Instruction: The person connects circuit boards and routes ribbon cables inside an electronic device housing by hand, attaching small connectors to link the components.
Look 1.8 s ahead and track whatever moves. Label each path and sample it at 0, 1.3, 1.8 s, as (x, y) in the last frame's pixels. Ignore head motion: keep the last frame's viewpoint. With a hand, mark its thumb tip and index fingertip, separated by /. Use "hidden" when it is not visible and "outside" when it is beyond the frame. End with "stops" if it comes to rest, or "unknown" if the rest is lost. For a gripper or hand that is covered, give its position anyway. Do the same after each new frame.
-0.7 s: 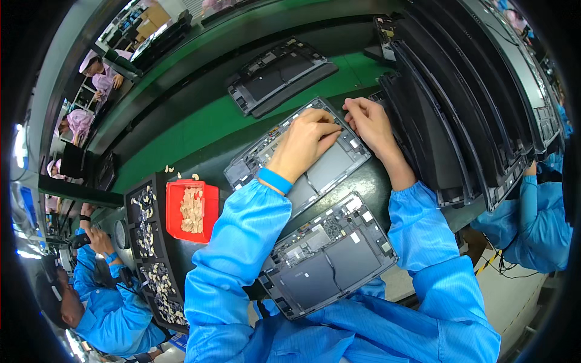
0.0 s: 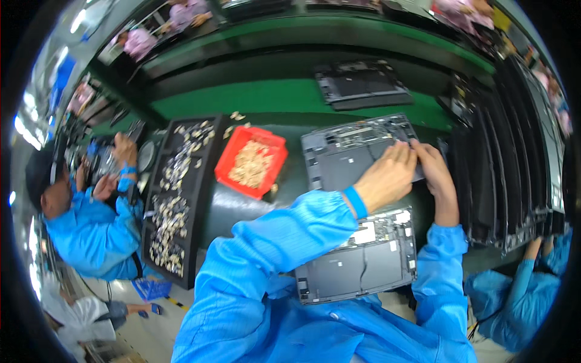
open tablet housing with circuit board: (359, 156) (185, 97) (185, 97)
left hand: (403, 186)/(406, 149) (190, 129)/(187, 130) (173, 117)/(175, 113)
right hand: (410, 141)/(408, 150) (303, 136)/(296, 124) (273, 160)/(272, 150)

